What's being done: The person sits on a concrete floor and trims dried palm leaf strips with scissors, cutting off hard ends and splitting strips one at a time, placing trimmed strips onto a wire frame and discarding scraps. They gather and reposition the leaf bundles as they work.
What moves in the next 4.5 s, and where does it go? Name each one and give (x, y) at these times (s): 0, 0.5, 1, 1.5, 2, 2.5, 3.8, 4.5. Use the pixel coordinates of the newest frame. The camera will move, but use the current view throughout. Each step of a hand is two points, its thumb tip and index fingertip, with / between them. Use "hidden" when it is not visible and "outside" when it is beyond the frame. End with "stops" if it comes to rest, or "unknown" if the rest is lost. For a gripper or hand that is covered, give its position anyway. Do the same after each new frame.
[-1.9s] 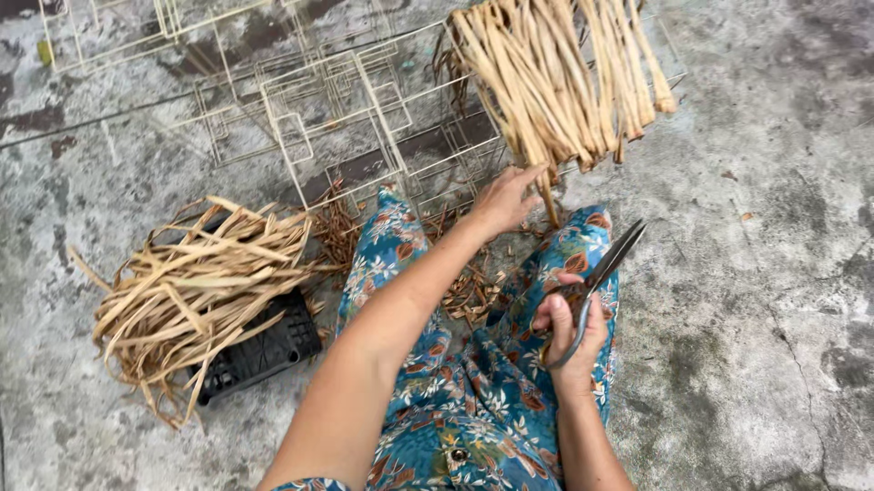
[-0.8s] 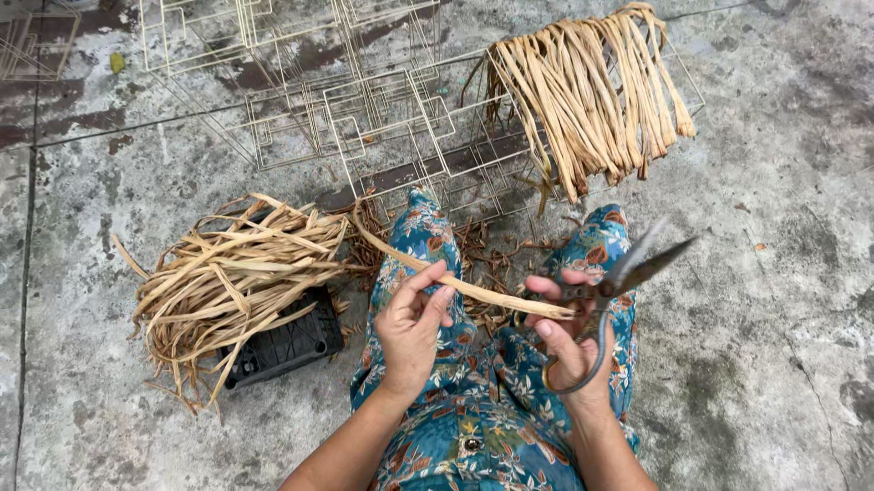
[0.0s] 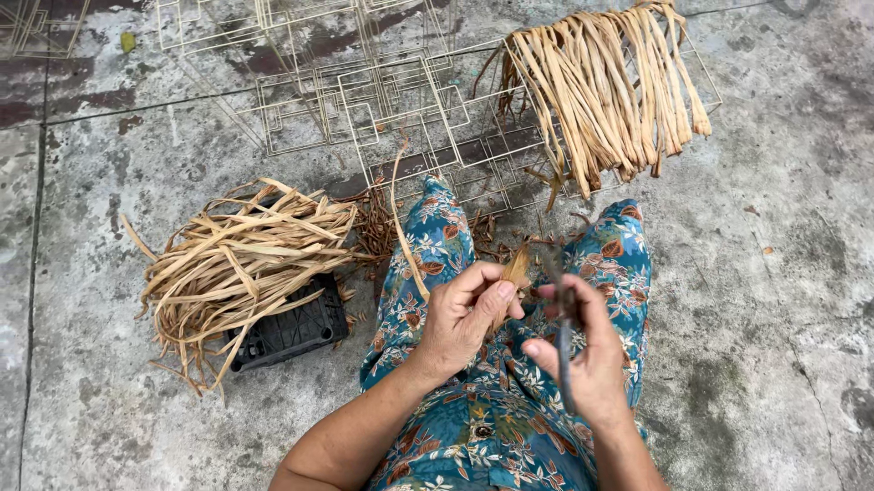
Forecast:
large metal scissors: (563, 321) (539, 328) (553, 314) (513, 345) (514, 300) (560, 277) (531, 333) (565, 276)
long curved dried leaf strip: (426, 296) (430, 305) (427, 288) (392, 332) (386, 285) (396, 279) (393, 244) (396, 348)
left hand: (508, 285)/(519, 282) (517, 282)/(527, 290) (510, 268)/(519, 274) (483, 301)/(503, 312) (471, 259)/(483, 277) (500, 249)/(513, 265) (395, 228)/(419, 223) (424, 302)/(440, 309)
right hand: (521, 343)/(561, 274) (508, 351)/(545, 288) (512, 346)/(554, 281) (485, 376)/(509, 321) (480, 331)/(499, 292) (520, 301)/(531, 269) (506, 355)/(501, 317) (544, 298)/(544, 282)

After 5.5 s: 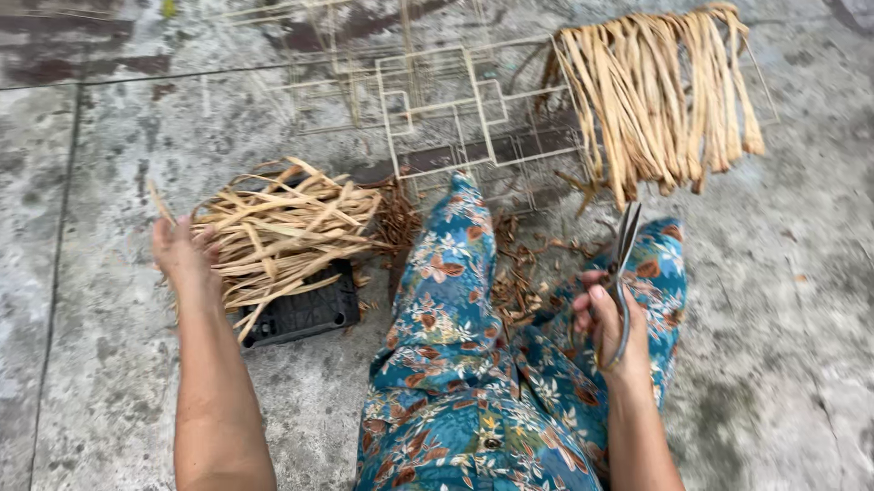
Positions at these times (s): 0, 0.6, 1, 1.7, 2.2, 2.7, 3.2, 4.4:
large metal scissors: (616, 277) (634, 289) (635, 285) (634, 267) (645, 276) (645, 326) (521, 341) (549, 318)
bent dried leaf strip: hidden (565, 136) (559, 122) (538, 215) (543, 317) (548, 337) (481, 303) (520, 347)
left hand: (182, 214)/(161, 212) (557, 209)/(553, 202) (566, 170)/(563, 174) (518, 215)/(532, 207) (502, 306)/(515, 301) (476, 301)/(495, 310) (469, 221)/(478, 202) (525, 277)/(525, 289)
right hand: (596, 289)/(590, 276) (632, 311)/(605, 284) (636, 309)/(605, 278) (602, 295)/(607, 254) (581, 297)/(612, 259) (558, 347)/(599, 301) (494, 357)/(494, 314) (515, 335)/(534, 297)

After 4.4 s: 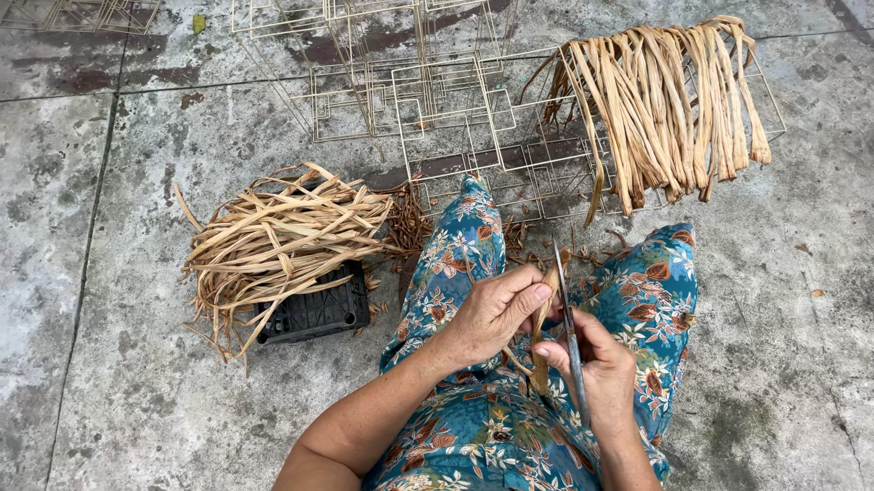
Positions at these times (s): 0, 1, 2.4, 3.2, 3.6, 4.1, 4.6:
large metal scissors: (569, 331) (585, 347) (566, 314) (566, 319) (561, 314) (592, 304) (601, 297)
bent dried leaf strip: (538, 357) (507, 362) (447, 371) (448, 355) (449, 358) (451, 329) (99, 189)
left hand: (544, 291)/(545, 303) (492, 250)/(503, 247) (506, 280)/(517, 269) (518, 290)/(526, 276) (525, 297)/(529, 287) (489, 270)/(501, 245) (19, 190)/(6, 160)
right hand: (536, 348)/(555, 310) (562, 334)/(582, 304) (546, 345)/(563, 291) (543, 349)/(562, 300) (545, 353)/(551, 312) (569, 326)/(573, 303) (581, 313)/(577, 299)

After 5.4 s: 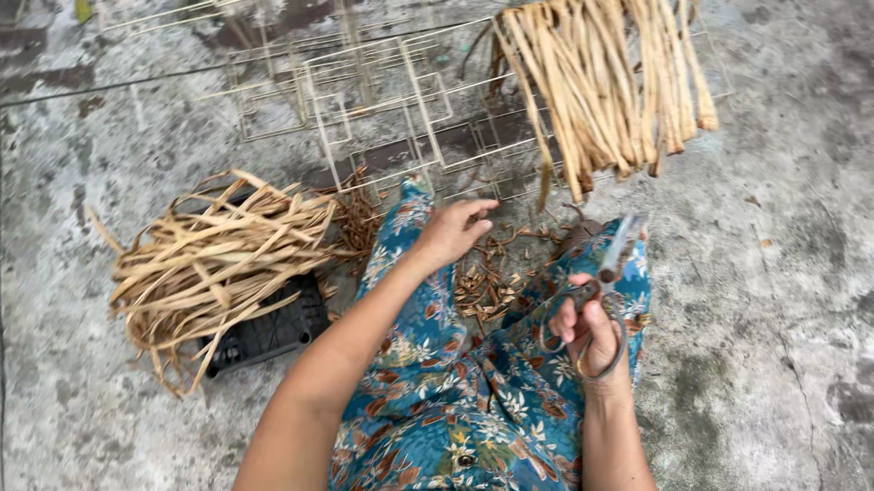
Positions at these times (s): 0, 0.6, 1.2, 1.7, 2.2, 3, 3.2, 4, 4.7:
large metal scissors: (604, 282) (609, 279) (607, 263) (616, 274) (601, 280) (570, 343) (543, 349) (544, 318) (490, 311)
dried leaf strip with flared end: (534, 123) (529, 116) (426, 155) (380, 272) (431, 262) (397, 300) (383, 293) (433, 318) (354, 271)
left hand: (489, 226)/(492, 203) (541, 176)/(545, 144) (514, 282)/(524, 256) (461, 293)/(426, 245) (462, 305)/(455, 265) (484, 304)/(489, 291) (477, 297)/(476, 282) (532, 423)/(543, 404) (367, 262)/(367, 256)
right hand: (595, 306)/(575, 280) (604, 299)/(579, 274) (594, 288)/(582, 253) (582, 328)/(584, 256) (546, 320)/(571, 274) (530, 376)/(551, 300) (504, 376)/(535, 301) (522, 341)/(515, 309) (472, 330)/(476, 308)

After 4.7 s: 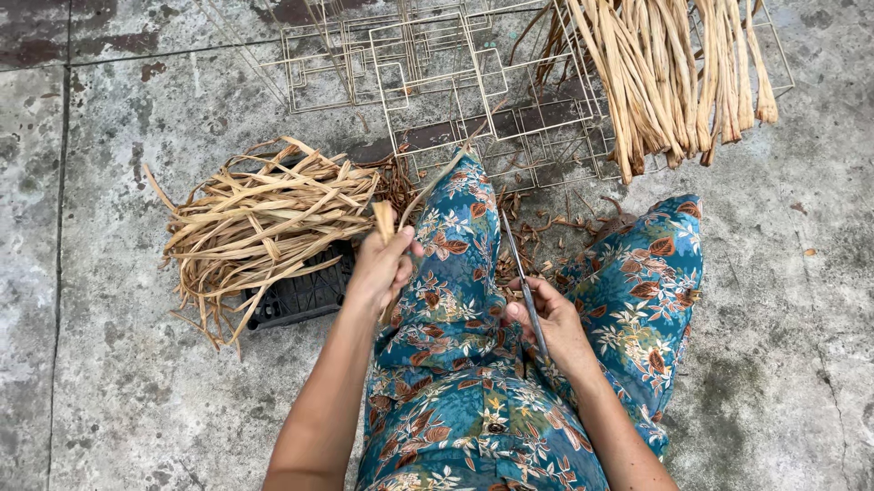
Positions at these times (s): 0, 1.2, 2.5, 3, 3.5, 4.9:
large metal scissors: (526, 289) (518, 223) (564, 205) (551, 204) (571, 198) (581, 196)
dried leaf strip with flared end: (396, 239) (421, 177) (385, 236) (57, 151) (210, 207) (210, 207)
left hand: (409, 232)/(408, 228) (440, 155)/(431, 158) (363, 165)/(365, 174) (168, 177)/(54, 109) (346, 359)/(332, 308) (401, 279)/(385, 254)
right hand: (507, 306)/(511, 286) (506, 233)/(507, 226) (552, 209)/(539, 210) (544, 213)/(534, 213) (565, 208)/(548, 208) (568, 202)/(555, 201)

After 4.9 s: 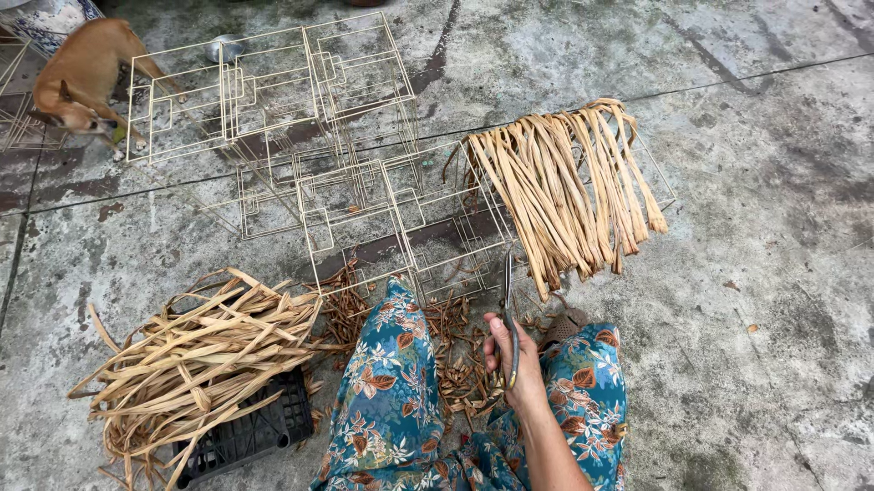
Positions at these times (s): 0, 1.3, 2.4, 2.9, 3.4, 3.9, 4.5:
large metal scissors: (508, 314) (578, 302) (561, 297) (508, 401) (490, 409) (479, 414) (504, 387)
long wide dried leaf strip: (512, 218) (512, 218) (197, 321) (391, 395) (399, 448) (411, 456) (402, 444)
left hand: (338, 416)/(322, 388) (536, 277)/(518, 282) (394, 376)/(390, 339) (435, 349)/(439, 351) (434, 399)/(438, 376) (449, 381)/(445, 376) (465, 388)/(462, 380)
right hand: (495, 322)/(486, 319) (576, 304)/(556, 298) (557, 301)/(541, 295) (475, 430)/(493, 367) (458, 445)/(471, 387) (445, 449)/(470, 378) (461, 430)/(485, 375)

